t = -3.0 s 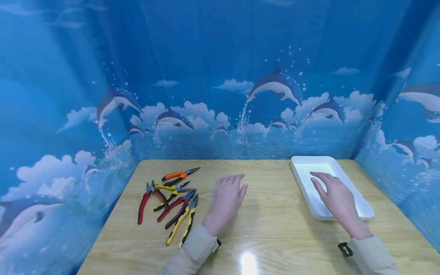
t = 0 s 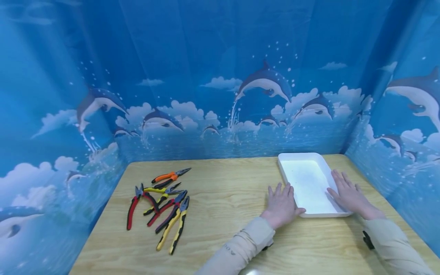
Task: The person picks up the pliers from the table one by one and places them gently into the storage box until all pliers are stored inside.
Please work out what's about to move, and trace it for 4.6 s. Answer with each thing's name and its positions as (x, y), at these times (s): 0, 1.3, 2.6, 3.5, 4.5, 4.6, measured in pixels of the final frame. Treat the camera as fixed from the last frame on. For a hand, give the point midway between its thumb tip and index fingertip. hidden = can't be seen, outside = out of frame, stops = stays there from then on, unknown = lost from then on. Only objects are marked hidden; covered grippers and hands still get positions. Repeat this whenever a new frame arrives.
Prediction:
white plastic tray: (311, 184) (305, 186) (296, 186) (292, 187) (284, 188) (283, 188)
right hand: (330, 179) (325, 181) (315, 183) (310, 183) (302, 183) (301, 183)

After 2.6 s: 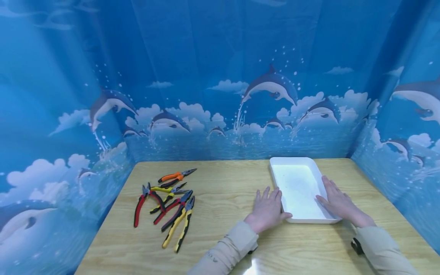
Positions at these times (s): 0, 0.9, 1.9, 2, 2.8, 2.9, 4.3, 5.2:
white plastic tray: (301, 189) (297, 189) (289, 190) (288, 190) (283, 190) (282, 190) (276, 190) (273, 190)
right hand: (320, 185) (315, 186) (307, 185) (306, 185) (300, 186) (300, 186) (298, 188) (297, 191)

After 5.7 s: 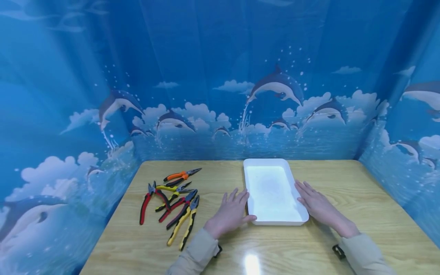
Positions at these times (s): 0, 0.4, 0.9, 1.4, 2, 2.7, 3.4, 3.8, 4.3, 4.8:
white plastic tray: (273, 191) (269, 191) (266, 191) (263, 192) (257, 191) (250, 192) (247, 192) stops
right hand: (297, 192) (292, 192) (289, 193) (287, 192) (281, 191) unknown

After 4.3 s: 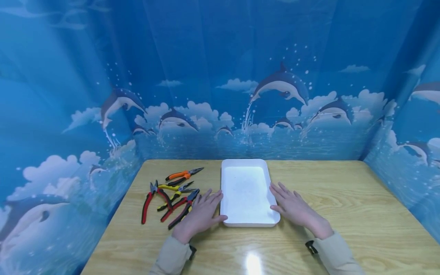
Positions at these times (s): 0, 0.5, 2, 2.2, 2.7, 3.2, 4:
left hand: (224, 206) (224, 206) (189, 186) (179, 185) (161, 195) (156, 197) (157, 206)

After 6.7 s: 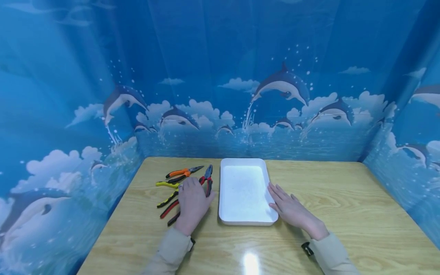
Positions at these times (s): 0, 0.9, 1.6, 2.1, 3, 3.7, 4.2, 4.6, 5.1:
red and black pliers: (206, 181) (226, 184) (236, 192) (237, 195) (236, 193) (228, 193) (229, 195) (227, 200) (227, 200)
left hand: (204, 187) (225, 191) (235, 197) (236, 203) (243, 202) (236, 201) (235, 198) (233, 193) (223, 192)

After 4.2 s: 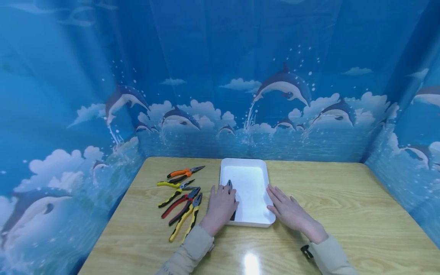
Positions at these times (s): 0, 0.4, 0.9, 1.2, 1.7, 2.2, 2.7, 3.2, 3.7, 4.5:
large yellow and black pliers: (190, 215) (190, 215) (190, 215) (190, 215) (190, 215) (193, 213) (199, 209) (205, 202) stops
left hand: (236, 198) (235, 193) (224, 192) (211, 192) (192, 203) (192, 215) (196, 210) (203, 203) (204, 207) (201, 200)

